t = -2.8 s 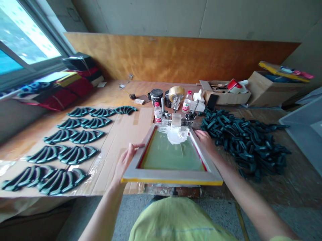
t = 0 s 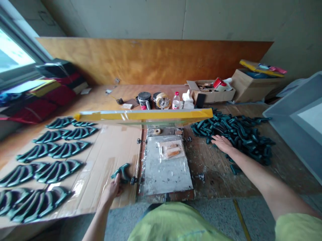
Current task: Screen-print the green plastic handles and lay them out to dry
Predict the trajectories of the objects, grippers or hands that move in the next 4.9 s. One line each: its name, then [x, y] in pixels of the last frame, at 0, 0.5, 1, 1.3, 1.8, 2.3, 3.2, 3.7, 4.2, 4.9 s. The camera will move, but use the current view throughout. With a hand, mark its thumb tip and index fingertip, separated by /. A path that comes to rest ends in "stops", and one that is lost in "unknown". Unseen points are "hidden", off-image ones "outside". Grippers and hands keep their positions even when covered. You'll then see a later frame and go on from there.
screen printing frame: [148, 118] [159, 115] [162, 159] [163, 164] [162, 164] [160, 165] [150, 118] [150, 118] [150, 118] [160, 159]
small ink squeegee: hidden hidden [162, 124] [163, 131] [167, 144] [161, 133] hidden hidden hidden [166, 123]
green plastic handle: hidden [165, 149] hidden hidden hidden hidden [154, 159] [108, 188] [110, 183] [110, 183]
green plastic handle: hidden hidden hidden hidden hidden hidden hidden [209, 141] [169, 149] hidden
right hand: [214, 144]/[211, 143] [168, 153]/[168, 153] unknown

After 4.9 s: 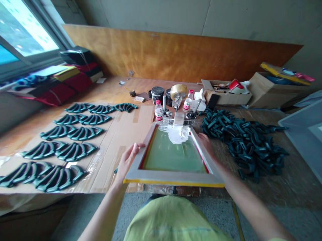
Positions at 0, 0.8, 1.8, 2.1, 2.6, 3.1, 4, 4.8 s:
screen printing frame: [173, 153] [171, 158] [182, 113] [172, 112] [172, 112] [172, 112] [173, 154] [171, 159]
small ink squeegee: [179, 119] [181, 143] hidden hidden hidden hidden [180, 119] [177, 142]
green plastic handle: hidden hidden [179, 145] [175, 142] [115, 183] [123, 170] hidden [117, 175]
green plastic handle: hidden hidden hidden hidden [227, 136] [198, 140] hidden hidden
left hand: [138, 145]/[144, 147] [149, 162]/[148, 157] [136, 111]/[142, 116] [157, 143]/[161, 145] [119, 177]/[126, 180] [130, 155]/[129, 165] [136, 146]/[143, 145] [149, 162]/[148, 157]
right hand: [200, 136]/[196, 133] [183, 146]/[182, 148] [187, 140]/[188, 137] [177, 149]/[178, 148] [225, 139]/[225, 136] [200, 141]/[197, 139] unknown

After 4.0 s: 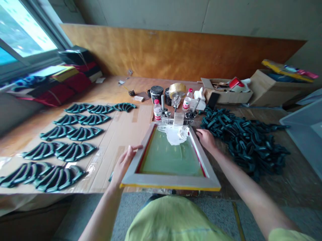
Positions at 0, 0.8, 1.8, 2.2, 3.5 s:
screen printing frame: [171, 154] [170, 158] [179, 114] [161, 112] [161, 112]
small ink squeegee: [179, 119] [176, 142] hidden hidden hidden
green plastic handle: hidden hidden [177, 145] [155, 161] hidden
left hand: [133, 147]/[141, 145] [147, 162]/[146, 157] [131, 112]/[143, 117] [159, 162]/[162, 163] [126, 175]/[122, 176]

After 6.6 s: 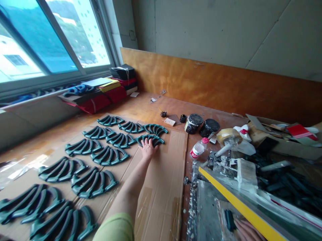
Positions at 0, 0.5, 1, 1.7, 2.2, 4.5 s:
screen printing frame: [262, 211] [262, 211] [223, 222] [209, 228] [211, 230] [213, 234]
small ink squeegee: [247, 173] [247, 173] [247, 173] [242, 232] [243, 225] [239, 181]
left hand: [157, 146]/[152, 140] [177, 158]/[174, 155] [222, 238]/[214, 224] [198, 240]/[185, 213] outside/[189, 218] outside/[200, 239]

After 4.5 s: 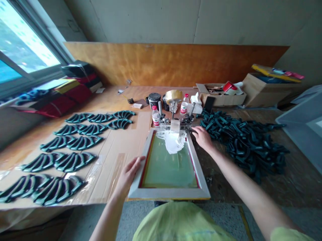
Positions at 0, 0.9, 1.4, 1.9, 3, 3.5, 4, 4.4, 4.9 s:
screen printing frame: [170, 163] [170, 163] [170, 163] [176, 122] [141, 115] [141, 115] [170, 154] [171, 164] [171, 163]
small ink squeegee: [175, 125] [179, 147] [174, 138] hidden hidden hidden [174, 123] [174, 134] [175, 145]
green plastic handle: hidden hidden hidden [177, 149] hidden [124, 176] stops
green plastic handle: hidden hidden hidden hidden [225, 148] [177, 148] hidden hidden hidden
right hand: [191, 134]/[188, 129] [183, 150]/[181, 153] [176, 143]/[172, 137] [186, 144]/[186, 139] [228, 151]/[225, 148] [180, 152]/[178, 150] [192, 139]/[192, 136] [175, 138]/[174, 136] [180, 146]/[176, 148]

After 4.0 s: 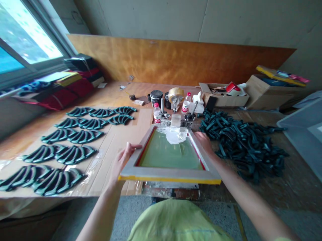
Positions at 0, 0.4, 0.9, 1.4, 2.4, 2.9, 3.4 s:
screen printing frame: [170, 151] [170, 161] [170, 161] [170, 159] [168, 112] [168, 112] [170, 153]
small ink squeegee: [176, 121] [175, 132] [175, 143] [176, 123] hidden hidden [176, 121]
green plastic handle: hidden hidden hidden hidden [218, 145] [184, 146] hidden
left hand: [132, 144]/[140, 147] [147, 163]/[145, 158] [146, 163]/[146, 160] [139, 154]/[143, 152] [120, 176]/[124, 182] [130, 143]/[131, 150] [133, 144]/[142, 147]
right hand: [193, 138]/[192, 134] [176, 136]/[175, 134] [180, 144]/[176, 146] [180, 124]/[178, 114] [215, 145]/[216, 139] [188, 148]/[185, 145] [192, 138]/[188, 136]

